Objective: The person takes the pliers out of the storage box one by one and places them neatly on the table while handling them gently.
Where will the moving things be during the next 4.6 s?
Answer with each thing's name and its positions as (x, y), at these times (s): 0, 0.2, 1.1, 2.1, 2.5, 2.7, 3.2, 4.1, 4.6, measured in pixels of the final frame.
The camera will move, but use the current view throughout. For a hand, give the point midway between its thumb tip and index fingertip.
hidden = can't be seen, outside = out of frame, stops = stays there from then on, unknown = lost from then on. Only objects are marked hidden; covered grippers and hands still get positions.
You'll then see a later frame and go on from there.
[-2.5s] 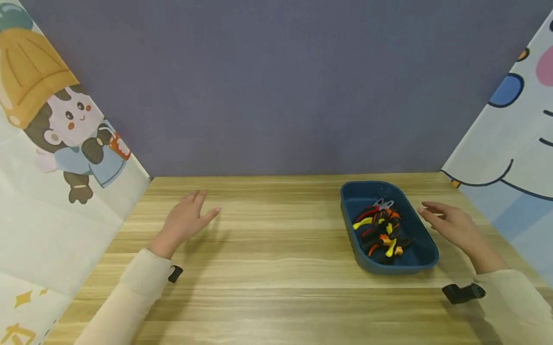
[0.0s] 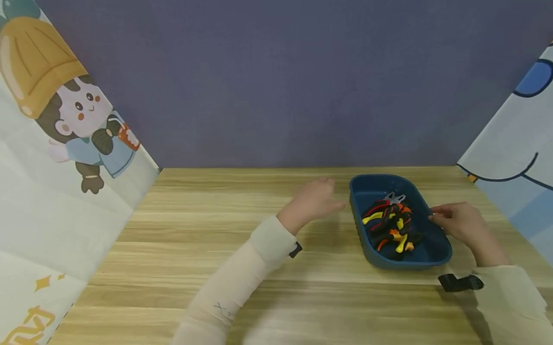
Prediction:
left hand: (344, 193) (358, 195) (398, 208) (414, 230) (416, 234) (415, 231) (417, 229) stops

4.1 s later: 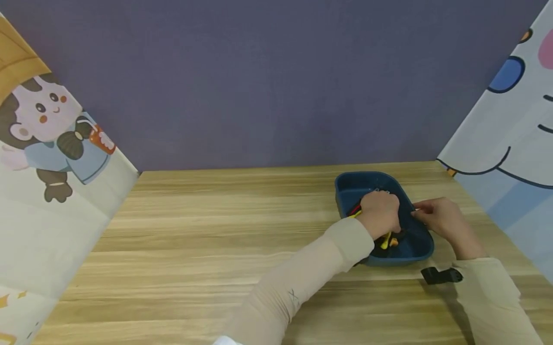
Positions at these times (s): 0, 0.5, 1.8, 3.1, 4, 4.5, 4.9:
black and orange needle-nose pliers: hidden hidden (350, 200) (318, 207) stops
left hand: (401, 222) (401, 222) (351, 220) (322, 221) (323, 226) (326, 230) (325, 231)

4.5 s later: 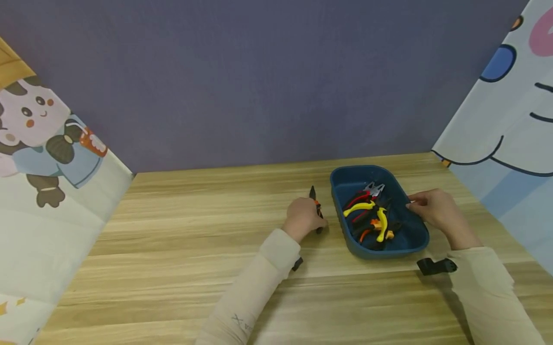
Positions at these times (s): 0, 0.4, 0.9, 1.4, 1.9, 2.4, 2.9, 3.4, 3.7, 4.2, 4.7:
yellow-handled needle-nose pliers: (374, 210) (374, 210) (374, 210) (374, 210) (374, 210) (374, 210) (374, 210) (385, 218) (386, 218) (382, 218) (381, 218)
left hand: (322, 225) (321, 227) (323, 228) (323, 220) (341, 211) (364, 212) (381, 217) (387, 219) (388, 222) (385, 223) (384, 225)

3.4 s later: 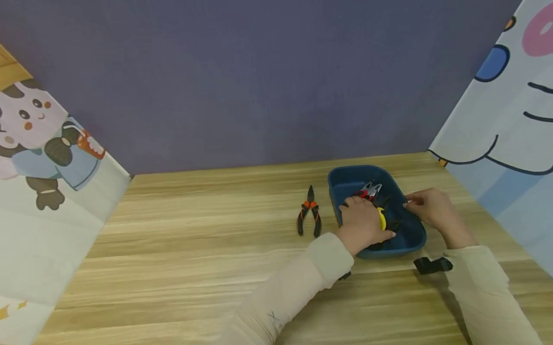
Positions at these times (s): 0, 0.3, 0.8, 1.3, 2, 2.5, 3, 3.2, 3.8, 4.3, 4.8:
yellow-handled needle-nose pliers: (378, 213) (379, 213) (378, 213) (377, 213) (377, 208) (364, 201) (338, 201) (327, 200) (296, 198) (286, 201) (282, 204)
left hand: (385, 219) (385, 222) (383, 222) (382, 225) (383, 228) (370, 221) (342, 223) (333, 223) (303, 219) (294, 221) (288, 214)

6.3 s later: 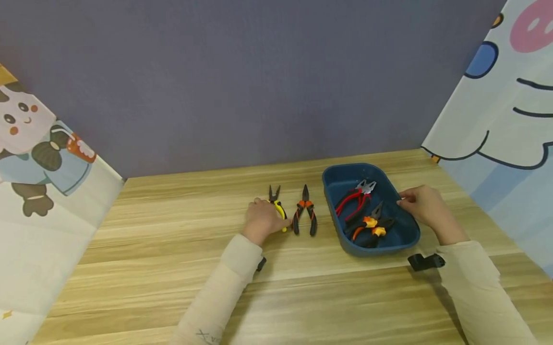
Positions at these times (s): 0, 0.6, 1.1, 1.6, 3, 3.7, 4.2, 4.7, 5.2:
left hand: (280, 218) (281, 219) (280, 213) (302, 212) (371, 224) (378, 234) (376, 239) stops

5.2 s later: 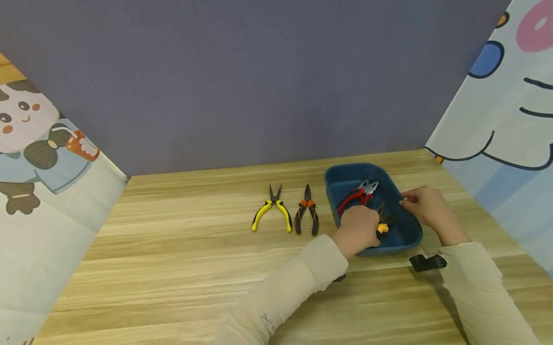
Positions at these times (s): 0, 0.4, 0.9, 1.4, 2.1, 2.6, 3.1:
black and yellow combination pliers: (381, 227) (381, 220) (374, 211) (351, 204) (317, 198) (294, 197) (277, 196)
left hand: (381, 240) (381, 236) (371, 231) (348, 225) (317, 219) (295, 213) (279, 210)

